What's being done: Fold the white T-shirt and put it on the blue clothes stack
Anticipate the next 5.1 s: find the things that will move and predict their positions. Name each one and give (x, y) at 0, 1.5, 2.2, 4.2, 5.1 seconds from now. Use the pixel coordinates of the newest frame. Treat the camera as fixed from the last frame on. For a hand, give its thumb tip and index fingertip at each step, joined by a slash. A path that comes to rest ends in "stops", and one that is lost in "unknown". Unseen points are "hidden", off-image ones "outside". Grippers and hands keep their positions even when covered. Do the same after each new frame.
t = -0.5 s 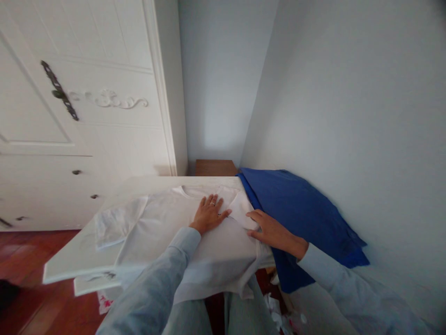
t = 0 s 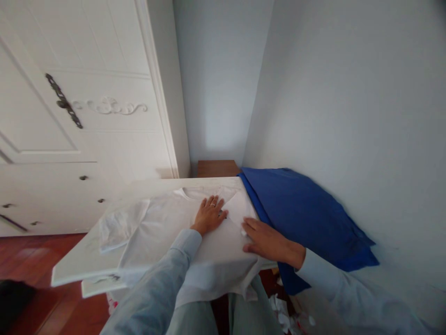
white T-shirt: (206, 248) (207, 252) (201, 248) (202, 252) (194, 252)
left hand: (225, 213)/(222, 201) (226, 214)/(226, 204) (175, 213)/(179, 205) (154, 262)/(156, 237) (154, 270)/(159, 243)
right hand: (243, 247)/(239, 226) (233, 210)/(236, 199) (235, 211)/(236, 201) (235, 205)/(236, 197) (150, 217)/(153, 206)

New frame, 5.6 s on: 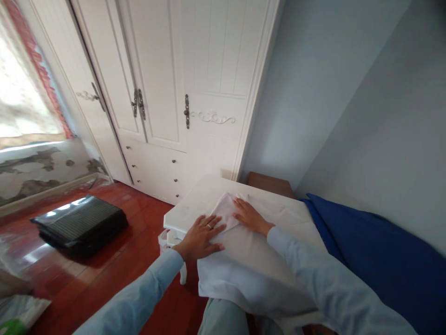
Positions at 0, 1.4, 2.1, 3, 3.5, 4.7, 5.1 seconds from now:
white T-shirt: (251, 256) (252, 241) (252, 241) (252, 241) (247, 239) (248, 235) (252, 241)
left hand: (224, 250)/(226, 227) (244, 202)/(242, 194) (244, 201)/(241, 193) (240, 216)/(240, 204) unknown
right hand: (232, 214)/(231, 201) (270, 202)/(269, 196) (276, 214)/(273, 202) (341, 308)/(332, 289) (302, 310)/(287, 273) (313, 312)/(309, 317) outside

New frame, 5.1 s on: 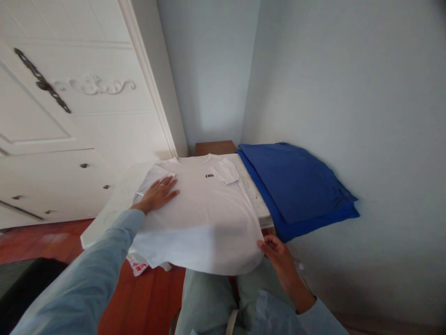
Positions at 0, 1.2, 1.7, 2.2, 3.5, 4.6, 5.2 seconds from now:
white T-shirt: (199, 207) (198, 205) (198, 205) (200, 206) (196, 209) (200, 214) (199, 227)
left hand: (176, 191)/(176, 180) (176, 189)/(173, 178) (121, 265)/(121, 260) (156, 265)/(157, 261) (146, 300)/(140, 300) (149, 271)/(157, 270) (119, 308)/(117, 310)
right hand: (258, 241)/(261, 245) (255, 248)/(254, 249) (259, 259)/(258, 258) (259, 262)/(261, 263) (243, 253)/(244, 244) (263, 269)/(264, 269) (280, 279)/(272, 270)

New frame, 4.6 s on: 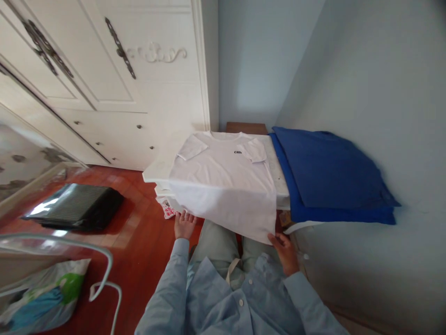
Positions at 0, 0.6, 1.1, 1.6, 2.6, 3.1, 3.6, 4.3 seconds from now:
white T-shirt: (223, 181) (223, 187) (221, 193) (220, 187) (227, 167) (225, 161) stops
left hand: (180, 210)/(185, 212) (166, 217)/(163, 220) (122, 226)/(124, 220) (137, 185)/(138, 182) (193, 136)/(187, 138) (183, 129)/(181, 129) (180, 138)/(176, 142) (176, 158)/(172, 161)
right hand: (269, 233)/(269, 236) (283, 238)/(277, 235) (311, 244)/(300, 235) (322, 196)/(307, 196) (260, 136)/(260, 137) (261, 131)/(262, 132) (263, 139)/(266, 137) (267, 168)/(268, 164)

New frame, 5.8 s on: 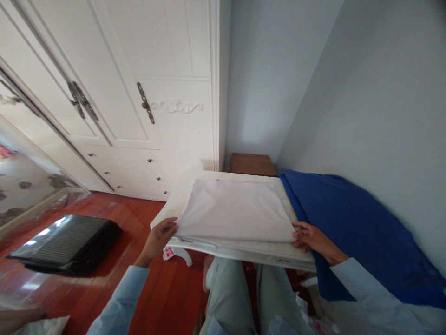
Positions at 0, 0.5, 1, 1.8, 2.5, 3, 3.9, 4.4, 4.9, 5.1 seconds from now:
left hand: (179, 226)/(178, 220) (187, 192)/(185, 190) (198, 178)/(196, 180) (218, 196)/(217, 185) (222, 199)/(220, 189) (218, 196)/(214, 186) (218, 195)/(214, 185) (213, 198)/(208, 187) (185, 235)/(182, 234) (189, 225)/(191, 225)
right hand: (291, 232)/(291, 226) (282, 199)/(283, 195) (270, 186)/(271, 181) (245, 192)/(245, 183) (248, 193)/(249, 186) (251, 192)/(251, 185) (251, 192)/(251, 184) (254, 195)/(251, 192) (273, 244)/(277, 259) (266, 249)/(269, 265)

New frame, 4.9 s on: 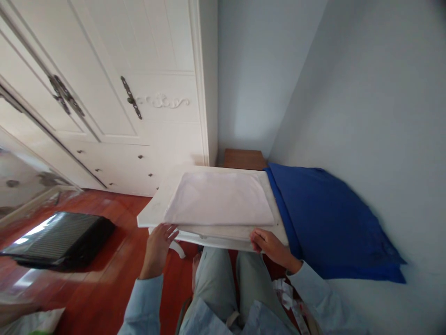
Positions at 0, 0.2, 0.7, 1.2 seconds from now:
white T-shirt: (220, 198) (220, 197) (220, 197) (209, 199)
left hand: (168, 226)/(165, 225) (173, 216)/(175, 217) (179, 202)/(178, 207) (163, 210)/(159, 214)
right hand: (249, 231)/(253, 245) (243, 236)/(246, 250) (231, 226)/(225, 228) (264, 214)/(259, 214)

